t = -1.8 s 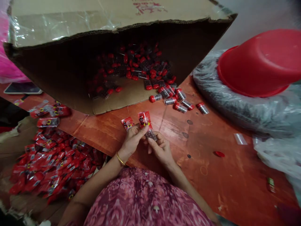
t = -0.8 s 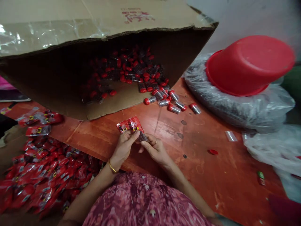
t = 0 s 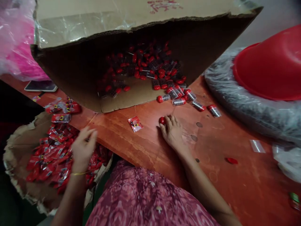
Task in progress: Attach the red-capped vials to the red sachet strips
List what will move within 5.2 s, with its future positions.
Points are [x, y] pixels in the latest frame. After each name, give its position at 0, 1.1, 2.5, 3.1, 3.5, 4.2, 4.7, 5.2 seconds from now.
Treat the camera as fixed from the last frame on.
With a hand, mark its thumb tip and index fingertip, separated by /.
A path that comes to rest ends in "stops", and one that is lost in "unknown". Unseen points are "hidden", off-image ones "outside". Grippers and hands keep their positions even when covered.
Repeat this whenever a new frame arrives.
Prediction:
red printed sachet: [135, 124] [141, 123] [147, 128] [149, 132] [149, 131] [152, 123] [153, 123] [157, 121]
red-capped clear vial: [164, 121] [163, 126] [163, 138] [159, 138] [158, 141] [158, 133] [155, 131] [156, 125]
left hand: [97, 134]/[97, 130] [140, 124]/[141, 119] [143, 123]/[143, 126] [144, 125]/[145, 126] [144, 124]/[145, 127] [155, 129]/[149, 126] [156, 126]/[151, 126] [159, 128]/[157, 128]
right hand: [162, 124]/[164, 117] [146, 126]/[144, 125] [166, 135]/[165, 135] [164, 137]/[164, 137] [163, 138]/[162, 139] [163, 134]/[163, 134] [160, 133]/[160, 134] [161, 129]/[160, 131]

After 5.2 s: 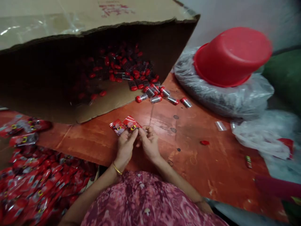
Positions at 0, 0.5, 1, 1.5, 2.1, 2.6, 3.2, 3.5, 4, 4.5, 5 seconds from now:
red printed sachet: [117, 127] [117, 127] [117, 127] [117, 127] [122, 123] [126, 128] [132, 130] [131, 128] [133, 130] [133, 131] [133, 133]
red-capped clear vial: [173, 100] [173, 100] [162, 111] [145, 128] [148, 126] [148, 126] [152, 128] [151, 128] [155, 131] [146, 137] [145, 139]
right hand: [141, 130]/[142, 131] [137, 131]/[142, 133] [162, 113]/[159, 108] [147, 135]/[142, 132] [125, 128]/[125, 128] [131, 128]/[131, 136] [150, 132]/[151, 127] [152, 131]/[154, 127] [155, 135]/[154, 130] [153, 139]/[145, 135] [152, 142]/[145, 137]

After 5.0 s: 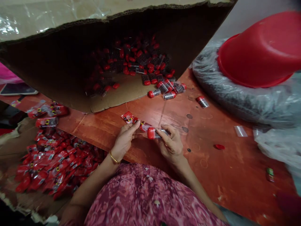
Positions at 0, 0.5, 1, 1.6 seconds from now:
red printed sachet: [143, 126] [142, 123] [142, 119] [144, 119]
red-capped clear vial: [156, 133] [153, 129] [153, 127] [149, 124]
left hand: [142, 121]/[143, 126] [151, 125]/[146, 122] [151, 123]/[149, 124] [153, 124]/[151, 125]
right hand: [161, 137]/[156, 131] [154, 135]/[156, 123] [152, 132]/[154, 120] [152, 129]/[153, 129]

